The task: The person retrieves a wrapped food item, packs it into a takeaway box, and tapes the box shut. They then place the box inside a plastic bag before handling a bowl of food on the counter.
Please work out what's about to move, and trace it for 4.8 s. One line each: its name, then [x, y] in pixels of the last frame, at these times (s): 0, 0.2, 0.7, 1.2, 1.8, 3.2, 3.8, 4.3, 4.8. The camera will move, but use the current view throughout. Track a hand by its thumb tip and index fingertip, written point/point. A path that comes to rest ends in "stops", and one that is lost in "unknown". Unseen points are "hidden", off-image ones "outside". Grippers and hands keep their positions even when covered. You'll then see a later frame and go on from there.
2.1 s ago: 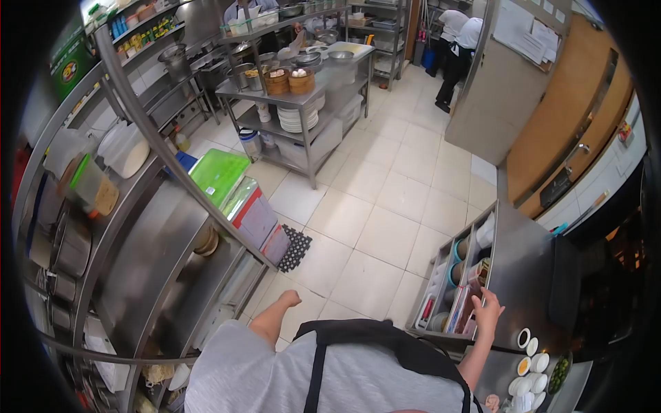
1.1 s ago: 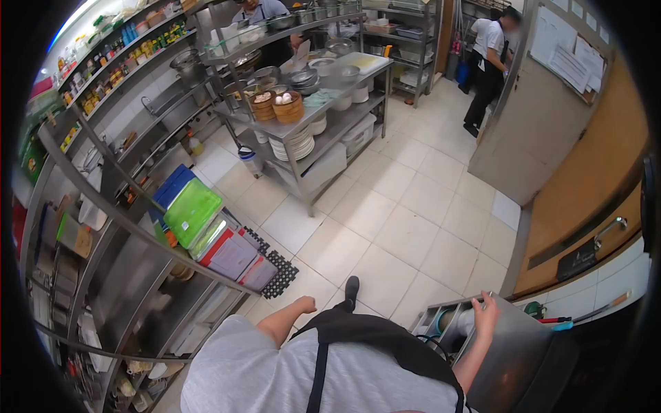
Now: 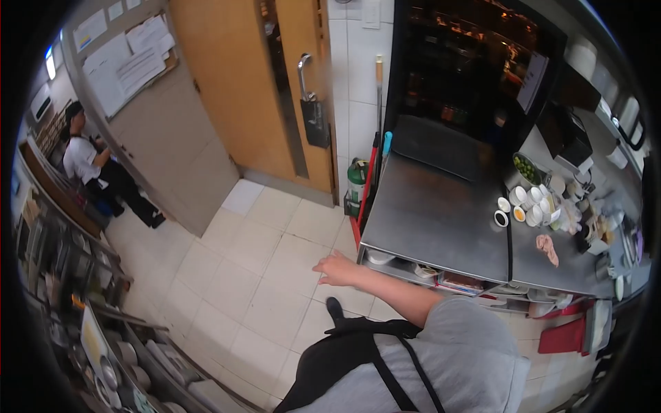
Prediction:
left hand: [289, 380]/[288, 383] [277, 357]/[276, 360] [269, 307]/[266, 310] [286, 262]/[280, 264] [277, 222]/[274, 222] [343, 207]/[353, 188] [367, 252]/[386, 224] [378, 260]/[396, 225] [382, 250]/[400, 211]
right hand: [322, 281]/[316, 268] [323, 254]/[320, 242] [374, 179]/[392, 165] [376, 192]/[392, 181] [382, 189]/[390, 181] [371, 216]/[397, 214] [401, 236]/[426, 225] [396, 259]/[418, 242] [382, 257]/[404, 239]

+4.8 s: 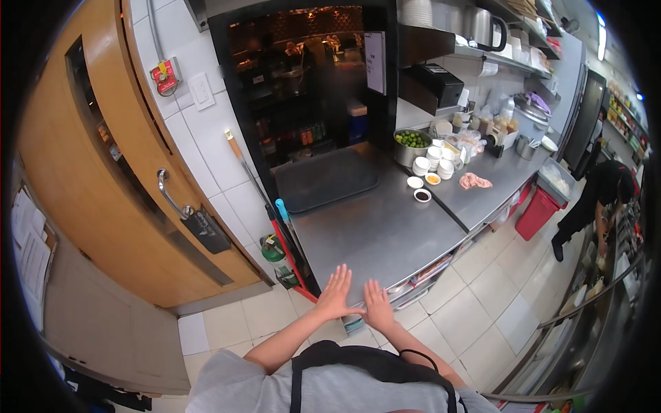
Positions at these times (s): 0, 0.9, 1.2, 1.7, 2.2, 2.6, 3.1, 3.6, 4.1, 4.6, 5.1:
left hand: [362, 309]/[348, 268] [313, 245]/[303, 206] [329, 261]/[326, 229] [336, 273]/[334, 246] [396, 283]/[389, 259] [420, 277]/[414, 251] unknown
right hand: [362, 311]/[368, 284] [326, 294]/[339, 276] [325, 291]/[339, 275] [360, 299]/[370, 289] [433, 412]/outside [437, 391]/[436, 396] [457, 362]/[457, 367] [473, 320]/[476, 320] [505, 313]/[506, 315] [518, 313]/[518, 317] [518, 306]/[518, 310]

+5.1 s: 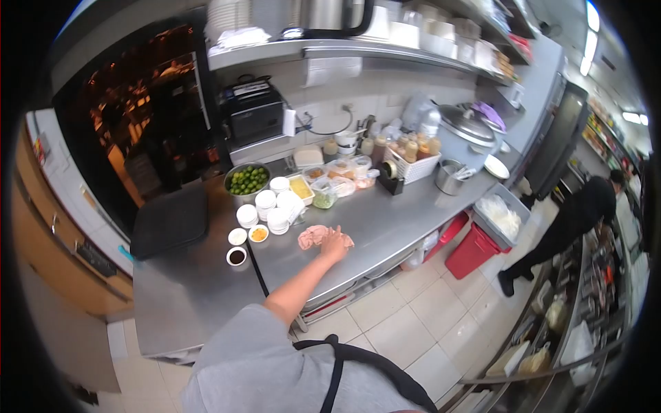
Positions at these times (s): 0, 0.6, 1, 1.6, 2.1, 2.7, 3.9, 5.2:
pink cloth: [319, 237] [322, 245] [412, 233] [376, 211] [284, 284] [386, 212] [282, 308] [299, 254]
left hand: [344, 243]/[346, 236] [351, 242]/[355, 243] [377, 201]/[383, 191] [521, 153]/[534, 135] [577, 214]/[588, 190] [585, 246]/[588, 226] [365, 405]/[362, 409] [356, 387]/[354, 391]
right hand: [387, 392]/[390, 393] [398, 299]/[394, 301] [419, 212]/[411, 212] [370, 217]/[373, 202] [299, 294]/[284, 286] [386, 217]/[384, 204] [305, 311]/[291, 319] [306, 266]/[296, 255]

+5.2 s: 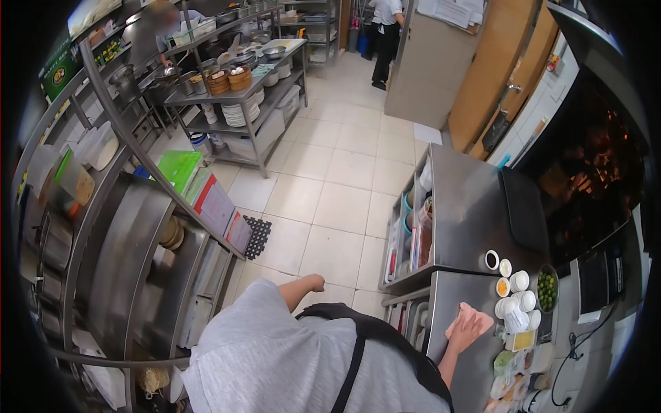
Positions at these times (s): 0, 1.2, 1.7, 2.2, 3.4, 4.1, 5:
pink cloth: [470, 320] [469, 321] [471, 321] [471, 324] [484, 395] hidden hidden
left hand: [322, 289]/[319, 285] [321, 285]/[318, 282] [330, 285]/[327, 281] [344, 288]/[341, 283] [351, 300]/[348, 295] [304, 215]/[299, 217] [292, 182]/[288, 187]
right hand: [464, 315]/[476, 311] [464, 317]/[476, 313] [465, 317]/[476, 312] [457, 322]/[476, 317] [483, 380]/[491, 380] [391, 206]/[398, 200] [347, 89]/[345, 86]

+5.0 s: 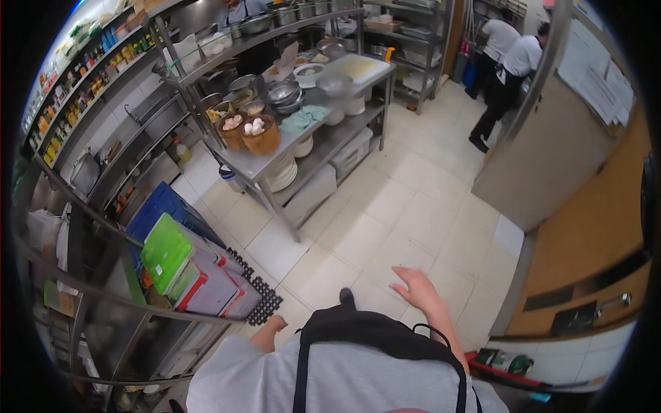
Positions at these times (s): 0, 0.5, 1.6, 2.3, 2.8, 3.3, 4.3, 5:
white paper-lined takeaway box of noodles: [281, 68] [281, 68] [281, 68] [281, 68] [281, 68] [292, 72] stops
left hand: [288, 322]/[283, 323] [329, 202]/[328, 203] [310, 171]/[307, 175] [332, 140]/[331, 147] [300, 77]/[298, 81] [269, 73]/[266, 76] [261, 65]/[258, 67] [277, 80]/[275, 82]
right hand: [394, 283]/[398, 265] [419, 205]/[425, 200] [362, 75]/[360, 73] [330, 52]/[327, 52] [285, 51]/[283, 47] [305, 46]/[303, 45] [303, 39]/[301, 39] [321, 33]/[313, 31]

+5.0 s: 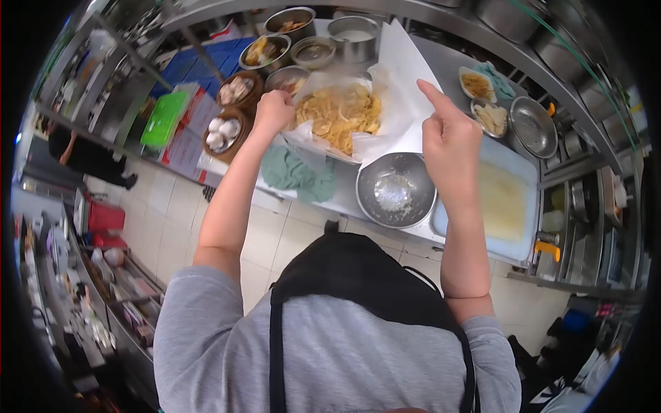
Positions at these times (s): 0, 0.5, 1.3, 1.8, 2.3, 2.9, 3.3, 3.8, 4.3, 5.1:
white paper-lined takeaway box of noodles: [341, 114] [187, 184] [102, 280] [86, 289] [77, 290] [81, 297] [82, 300] [74, 296] [79, 297] [80, 296]
left hand: [285, 102]/[288, 100] [167, 189]/[169, 187] [109, 292]/[110, 292] [98, 307]/[99, 307] [89, 306]/[90, 306] [91, 297]/[92, 298] [84, 289]/[85, 289] [78, 308]/[77, 310] [80, 309]/[81, 310] [87, 307]/[88, 309]
right hand: [436, 120]/[425, 85] [202, 158]/[175, 136] [83, 253]/[78, 253] [68, 269]/[66, 273] [62, 276]/[60, 280] [68, 292]/[68, 296] [72, 308]/[74, 311] [71, 303]/[70, 306] [76, 305]/[76, 307] [76, 294]/[77, 294]

